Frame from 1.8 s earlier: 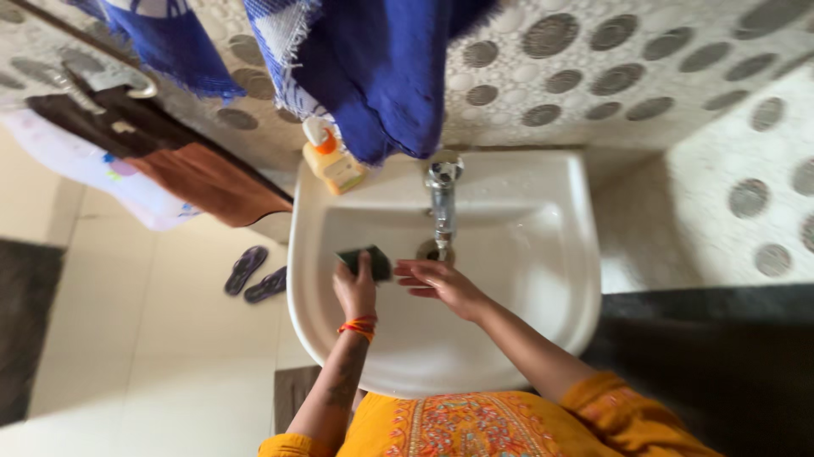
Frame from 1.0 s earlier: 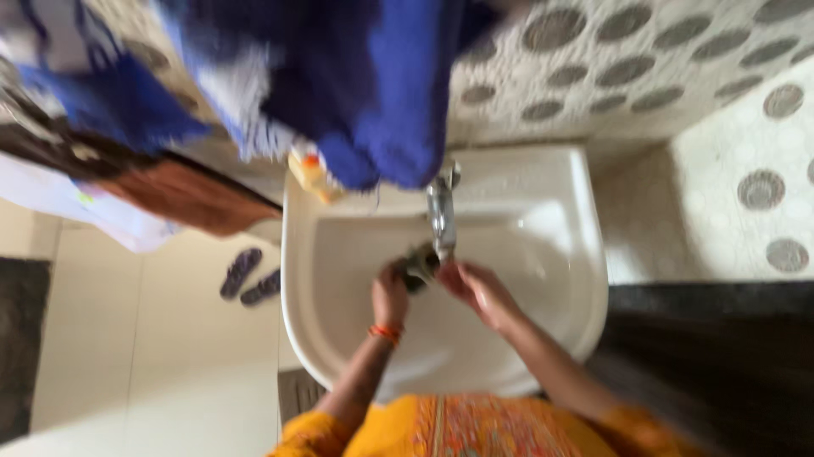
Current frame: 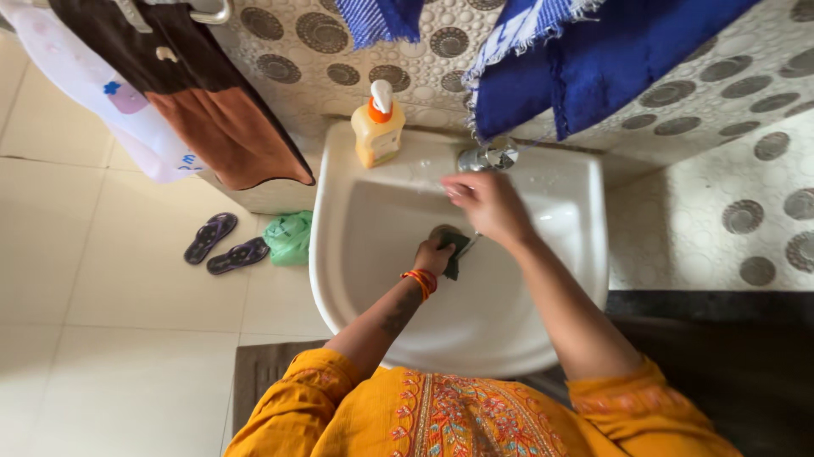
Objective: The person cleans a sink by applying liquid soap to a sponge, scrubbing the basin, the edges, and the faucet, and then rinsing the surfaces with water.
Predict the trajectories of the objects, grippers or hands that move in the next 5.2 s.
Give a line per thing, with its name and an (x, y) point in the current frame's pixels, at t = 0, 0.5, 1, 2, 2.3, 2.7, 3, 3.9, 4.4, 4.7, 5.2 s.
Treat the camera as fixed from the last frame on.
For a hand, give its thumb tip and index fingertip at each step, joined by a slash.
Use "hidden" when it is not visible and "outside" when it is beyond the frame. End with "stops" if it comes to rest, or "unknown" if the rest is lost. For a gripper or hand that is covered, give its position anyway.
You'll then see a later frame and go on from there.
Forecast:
dark green scrub sponge: (452, 251) (452, 251) (453, 251) (439, 262) (430, 284) (429, 256) (461, 249) (414, 234) (395, 267) (373, 275) (384, 255)
left hand: (452, 244)/(450, 246) (446, 239)/(447, 248) (446, 243)/(447, 241) (434, 250)/(437, 250) (427, 258)/(432, 250) (429, 246)/(432, 248) (457, 240)/(461, 228) (410, 228)/(412, 220) (392, 262)/(397, 261) (372, 274)/(375, 279) (384, 251)/(381, 245)
right hand: (454, 196)/(446, 183) (467, 232)/(461, 230) (533, 186)/(524, 183) (469, 232)/(462, 237) (437, 213)/(431, 217) (474, 226)/(462, 214) (529, 278)/(516, 275) (481, 246)/(467, 247) (437, 178)/(423, 171) (389, 214)/(383, 221) (440, 239)/(435, 250)

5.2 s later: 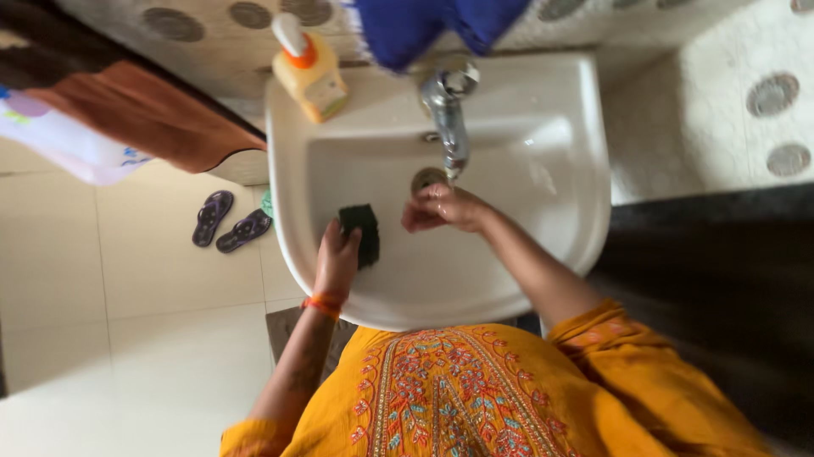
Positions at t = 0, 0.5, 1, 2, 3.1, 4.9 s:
dark green scrub sponge: (361, 234) (446, 199) (452, 182) (423, 195) (488, 283) (381, 347)
left hand: (359, 229)/(356, 223) (445, 190)/(441, 181) (451, 171)/(448, 171) (420, 195)/(425, 185) (324, 231)/(333, 225) (367, 355)/(364, 312)
right hand: (416, 202)/(414, 215) (472, 90)/(435, 59) (438, 98)/(428, 74) (456, 131)/(479, 89) (505, 299)/(479, 299) unknown

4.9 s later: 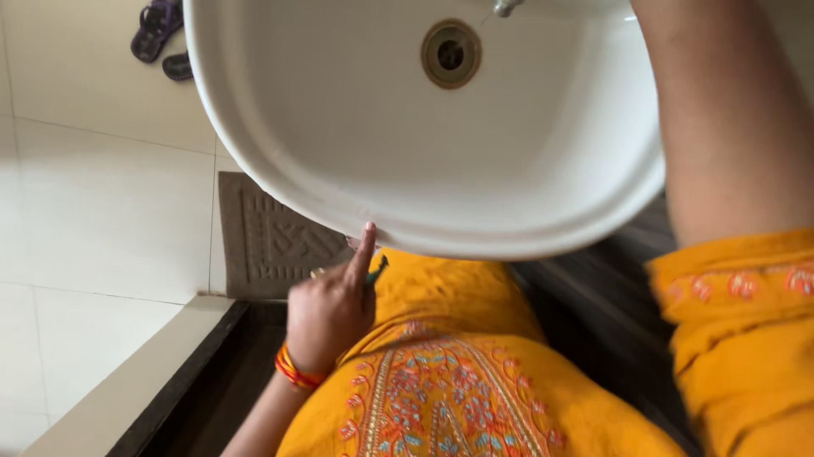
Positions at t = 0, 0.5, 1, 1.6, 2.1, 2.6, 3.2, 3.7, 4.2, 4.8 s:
dark green scrub sponge: (378, 269) (438, 281) (392, 233) (345, 185) (348, 210) (351, 235) (426, 182) (410, 174) (391, 166) (438, 147)
yellow liquid soap pump bottle: outside outside outside outside outside (449, 137) (466, 150) (414, 10) outside outside
left hand: (356, 270)/(366, 219) (420, 293)/(428, 240) (423, 283)/(431, 245) (323, 178)/(315, 131) (331, 201)/(313, 156) (343, 233)/(329, 207) (398, 176)/(414, 166) (373, 169)/(391, 159) (354, 166)/(377, 148) (419, 145)/(414, 132)

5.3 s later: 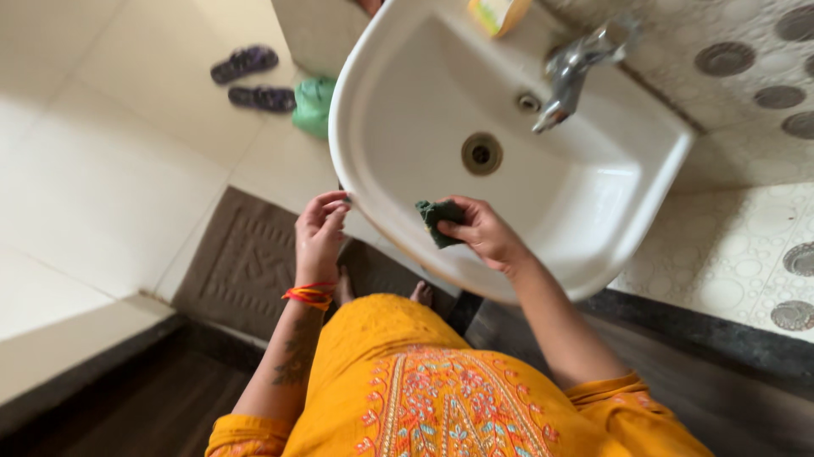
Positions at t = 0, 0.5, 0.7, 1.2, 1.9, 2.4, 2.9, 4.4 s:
dark green scrub sponge: (440, 221) (429, 232) (424, 227) (406, 211) (414, 216) (439, 236) (402, 199) (408, 205)
left hand: (338, 207)/(341, 192) (366, 198)/(353, 200) (364, 191)/(351, 193) (367, 189)/(355, 191) (363, 186)/(353, 188) (357, 184)/(348, 186) (349, 162)/(342, 170) (354, 164)/(347, 172)
right hand: (441, 225)/(434, 209) (427, 241)/(431, 226) (429, 226)/(422, 220) (422, 222)/(423, 215) (419, 229)/(430, 219) (432, 239)/(440, 229) (391, 198)/(403, 188) (398, 202)/(410, 191)

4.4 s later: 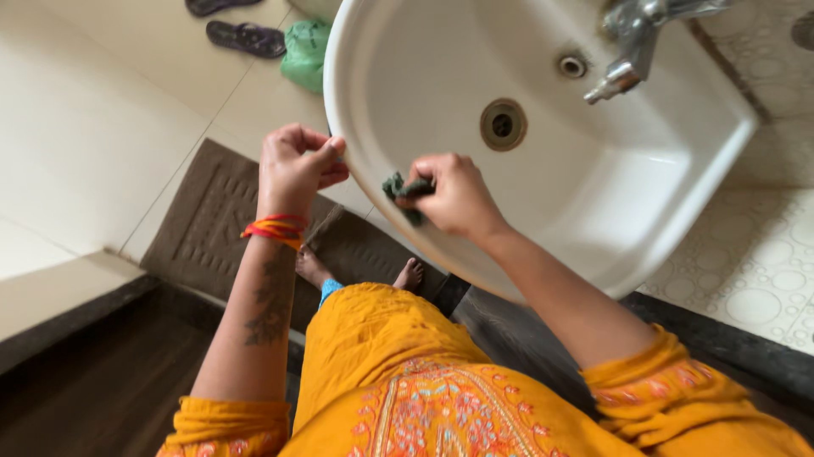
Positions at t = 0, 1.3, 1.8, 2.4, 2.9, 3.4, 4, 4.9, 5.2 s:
dark green scrub sponge: (406, 194) (377, 141) (365, 116) (356, 74) (381, 92) (369, 120) (371, 96) (384, 92) (387, 24)
left hand: (340, 137)/(332, 148) (352, 151)/(340, 156) (348, 143)/(337, 149) (334, 121)/(323, 128) (339, 81)/(330, 92) (344, 68)/(323, 74) (347, 76)/(334, 84) (339, 57)/(325, 68) (341, 66)/(326, 74)
right hand: (394, 190)/(409, 177) (364, 131)/(383, 131) (363, 121)/(377, 119) (351, 81)/(365, 78) (362, 95)/(387, 95) (358, 106)/(381, 105) (366, 97)/(381, 97) (361, 92)/(372, 91) (370, 37)/(391, 45)

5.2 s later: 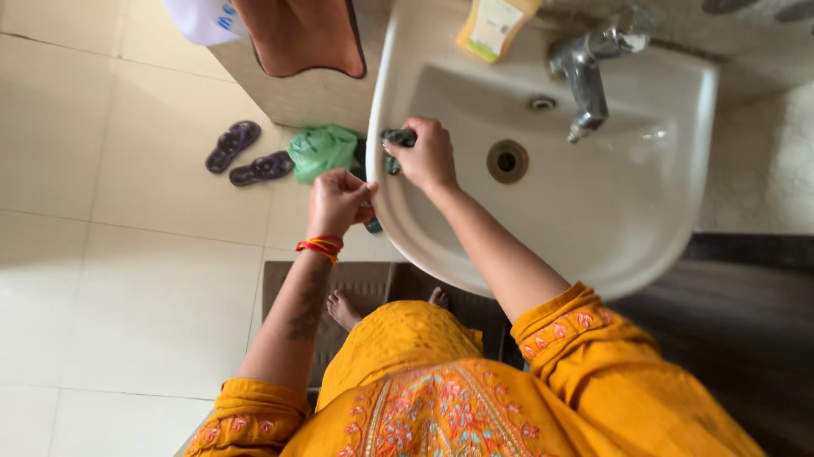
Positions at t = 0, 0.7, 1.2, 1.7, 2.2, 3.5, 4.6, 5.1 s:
dark green scrub sponge: (396, 145) (397, 170) (394, 141) (393, 155) (425, 74) (404, 16) (408, 19) (404, 195)
left hand: (375, 184)/(366, 194) (377, 180)/(365, 189) (375, 182)/(364, 190) (368, 185)/(357, 188) (376, 69)/(398, 32) (380, 111)/(363, 60) (369, 104)/(364, 61) (380, 97)/(377, 51)
right hand: (387, 158)/(402, 156) (387, 157)/(403, 159) (384, 150)/(399, 151) (387, 151)/(404, 146) (417, 72)/(427, 57) (396, 27)/(413, 12) (408, 16)/(421, 13) (411, 187)/(397, 181)

